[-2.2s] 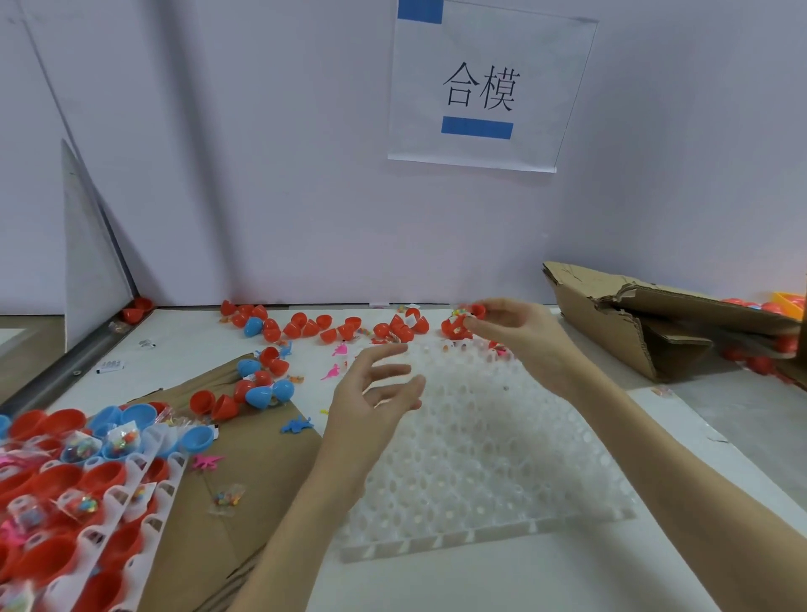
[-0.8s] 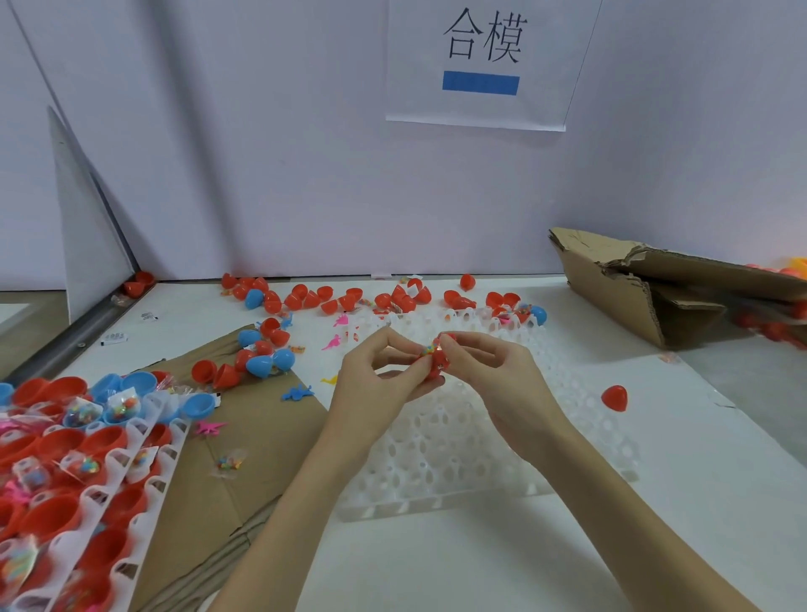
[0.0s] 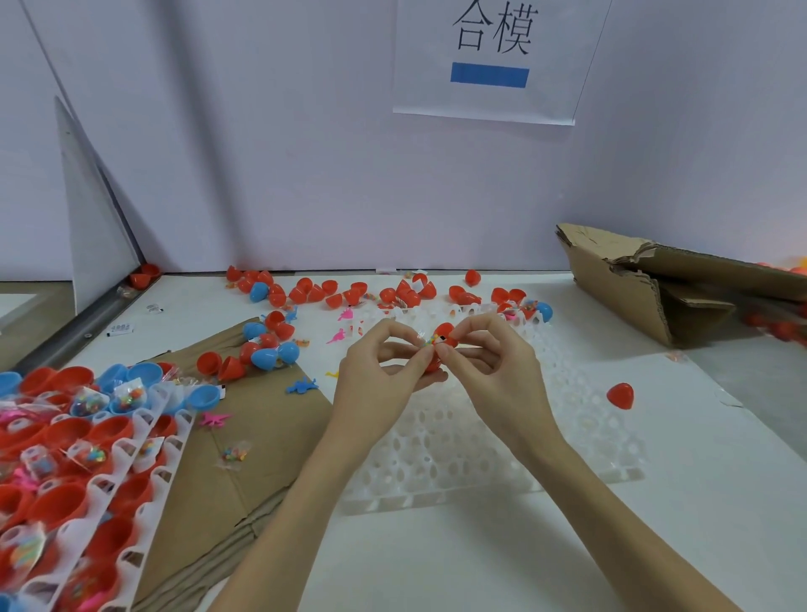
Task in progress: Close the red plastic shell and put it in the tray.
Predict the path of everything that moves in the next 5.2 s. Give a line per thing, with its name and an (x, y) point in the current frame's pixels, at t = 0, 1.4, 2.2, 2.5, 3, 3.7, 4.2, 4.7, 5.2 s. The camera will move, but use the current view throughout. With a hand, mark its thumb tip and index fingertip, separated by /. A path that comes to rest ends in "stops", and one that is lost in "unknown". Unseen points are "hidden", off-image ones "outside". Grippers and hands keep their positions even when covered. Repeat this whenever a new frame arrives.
red plastic egg shell: (439, 346) (441, 347) (432, 342) (440, 335) (435, 328) (445, 332) (446, 332) (530, 263) (622, 245)
left hand: (429, 348)/(422, 344) (429, 346)/(434, 349) (420, 347)/(430, 334) (426, 337)/(424, 321) (433, 337)/(425, 312) (452, 338)/(436, 313) (436, 331)/(439, 331) (391, 313)/(415, 340) (398, 321)/(428, 354)
right hand: (438, 345)/(450, 334) (462, 327)/(465, 296) (442, 347)/(436, 324) (447, 335)/(448, 316) (446, 344)/(445, 308) (448, 348)/(452, 308) (438, 347)/(446, 310) (529, 262)/(508, 258) (580, 243)/(561, 240)

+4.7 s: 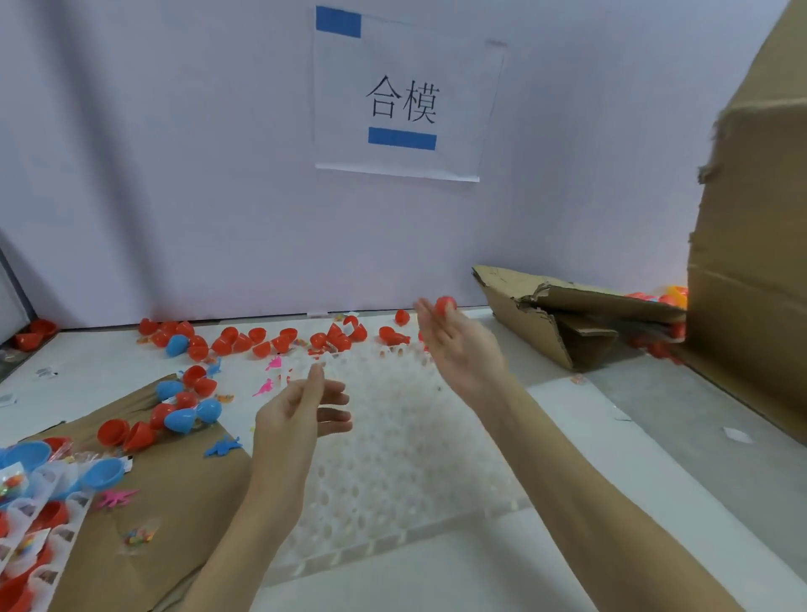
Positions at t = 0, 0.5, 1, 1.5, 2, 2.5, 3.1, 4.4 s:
red plastic egg shell: (445, 307) (524, 286) hidden hidden hidden hidden hidden hidden
red plastic egg shell: (426, 340) (426, 340) (426, 340) (427, 337) (377, 371) (378, 401) (362, 389) (361, 388)
left hand: (314, 365)/(341, 388) (323, 371)/(354, 401) (321, 372)/(354, 404) (322, 374)/(357, 407) (369, 397)/(369, 357) (371, 412)/(383, 401) (356, 385)/(363, 378) (347, 384)/(356, 373)
right hand: (444, 306)/(425, 303) (489, 285)/(474, 282) (443, 359)/(416, 316) (433, 349)/(417, 321) (377, 385)/(367, 359) (370, 417)/(365, 398) (399, 401)/(363, 367) (367, 382)/(367, 357)

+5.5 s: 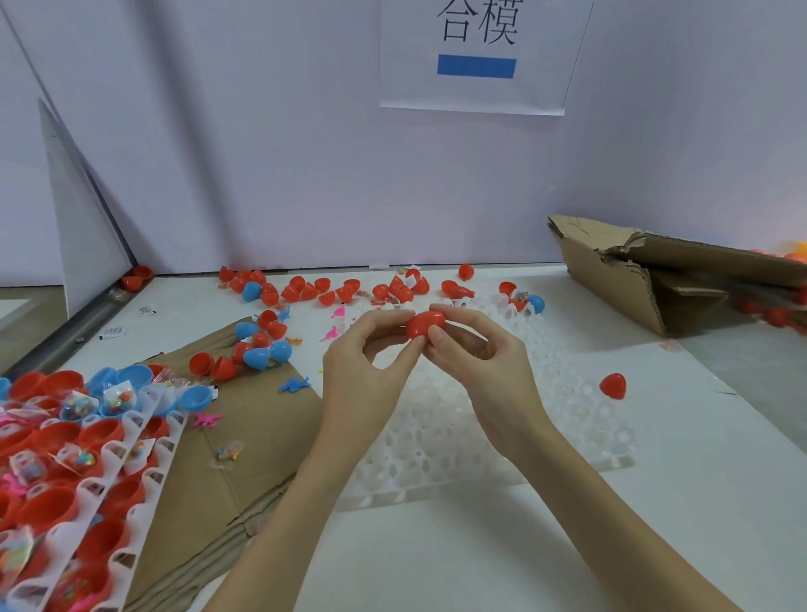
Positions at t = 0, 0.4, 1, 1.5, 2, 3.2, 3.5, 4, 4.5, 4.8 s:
red plastic egg shell: (425, 326) (423, 326) (441, 336) (439, 334) (441, 347) (431, 319) (430, 320) (431, 328) (426, 323) (418, 316)
left hand: (421, 337)/(407, 308) (423, 339)/(413, 308) (426, 357)/(429, 317) (428, 357)/(429, 321) (418, 364)/(433, 328) (425, 326)/(429, 287) (443, 340)/(435, 285) (443, 342)/(444, 300) (432, 330)/(441, 294) (395, 313)/(427, 306)
right hand: (433, 325)/(434, 303) (433, 326)/(430, 306) (425, 340)/(423, 340) (426, 339)/(420, 337) (425, 347)/(418, 361) (444, 315)/(416, 302) (441, 310)/(402, 313) (444, 311)/(403, 312) (442, 314)/(410, 309) (435, 319)/(426, 307)

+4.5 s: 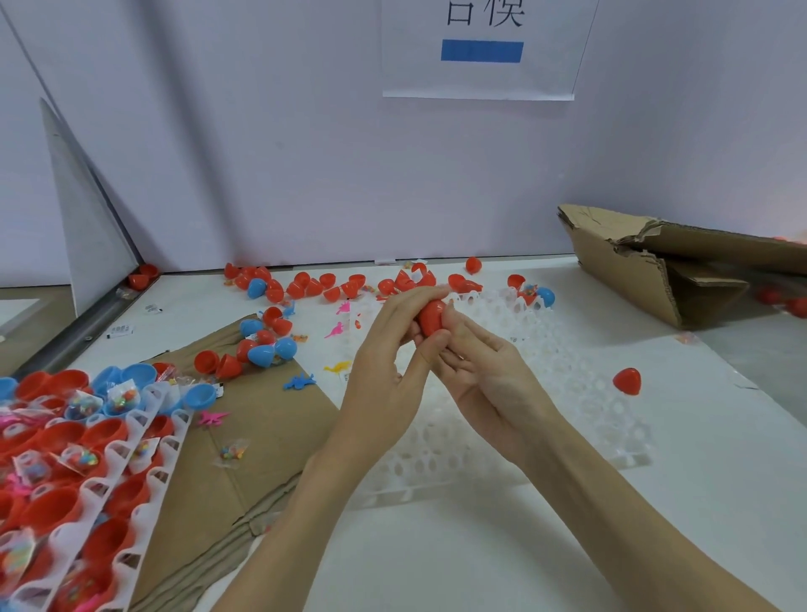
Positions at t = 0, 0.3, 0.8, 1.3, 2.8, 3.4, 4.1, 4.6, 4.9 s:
red plastic egg shell: (431, 318) (424, 311) (430, 322) (433, 313) (430, 330) (432, 329) (433, 329) (435, 326) (445, 329)
left hand: (438, 325)/(447, 288) (400, 308)/(433, 301) (428, 324)/(438, 304) (410, 307)/(458, 321) (418, 321)/(438, 289) (421, 316)/(428, 277) (429, 342)/(425, 308) (437, 338)/(428, 309) (436, 347)/(430, 317)
right hand: (448, 308)/(416, 304) (441, 314)/(431, 302) (447, 309)/(435, 307) (422, 334)/(428, 286) (421, 341)/(411, 298) (424, 338)/(422, 287) (441, 338)/(440, 328) (445, 328)/(430, 305) (423, 341)/(429, 308)

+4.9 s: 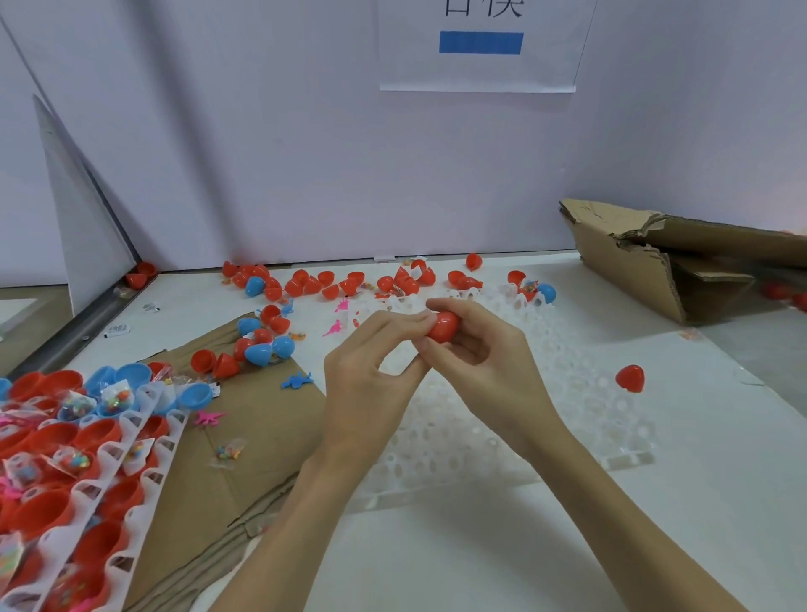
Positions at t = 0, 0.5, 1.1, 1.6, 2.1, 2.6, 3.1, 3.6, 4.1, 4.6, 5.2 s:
red plastic egg shell: (443, 327) (451, 334) (432, 318) (429, 325) (449, 330) (432, 327) (440, 334) (442, 328) (435, 317) (589, 184) hidden
left hand: (434, 345)/(428, 315) (427, 350)/(436, 322) (428, 330)/(419, 296) (427, 336)/(420, 303) (439, 352)/(431, 316) (431, 341)/(409, 272) (438, 348)/(413, 270) (430, 345)/(422, 296) (443, 350)/(420, 292) (414, 343)/(414, 338) (418, 351)/(421, 350)
right hand: (420, 339)/(426, 306) (437, 342)/(427, 325) (449, 320)/(435, 297) (443, 327)/(432, 294) (429, 334)/(429, 325) (439, 316)/(394, 332) (441, 309)/(395, 310) (421, 334)/(423, 296) (422, 332)/(433, 292) (598, 193)/(617, 178) (546, 257)/(520, 225)

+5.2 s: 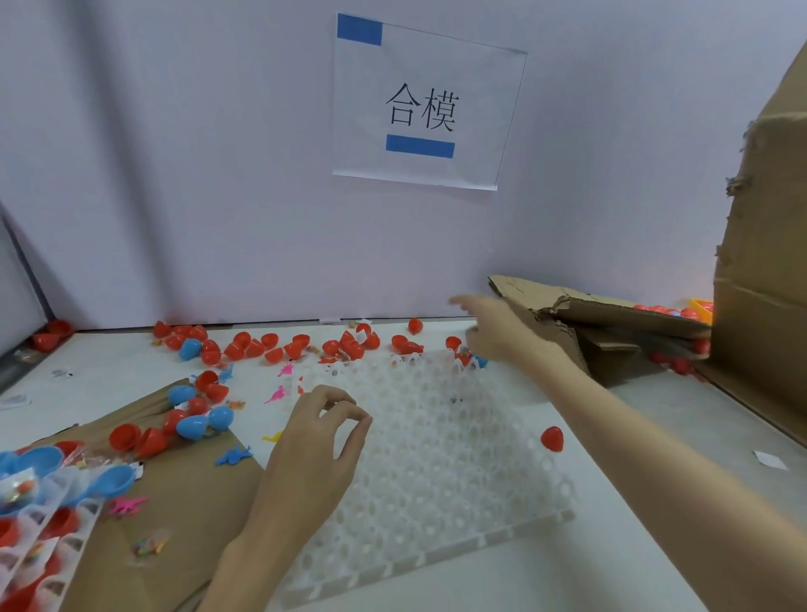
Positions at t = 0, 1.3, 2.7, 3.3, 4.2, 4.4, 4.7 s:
red plastic egg shell: (458, 350) (390, 381) (379, 408) (381, 404) (375, 398) (372, 402) (378, 398)
left hand: (363, 421)/(367, 419) (370, 402)/(368, 385) (376, 413)/(379, 415) (372, 406)/(376, 403) (375, 404)/(369, 402) (363, 393)/(361, 398) (367, 397)/(375, 383)
right hand: (478, 328)/(455, 298) (401, 391)/(389, 362) (388, 405)/(380, 390) (386, 405)/(391, 387) (391, 398)/(377, 377) (387, 399)/(372, 375) (395, 396)/(381, 368)

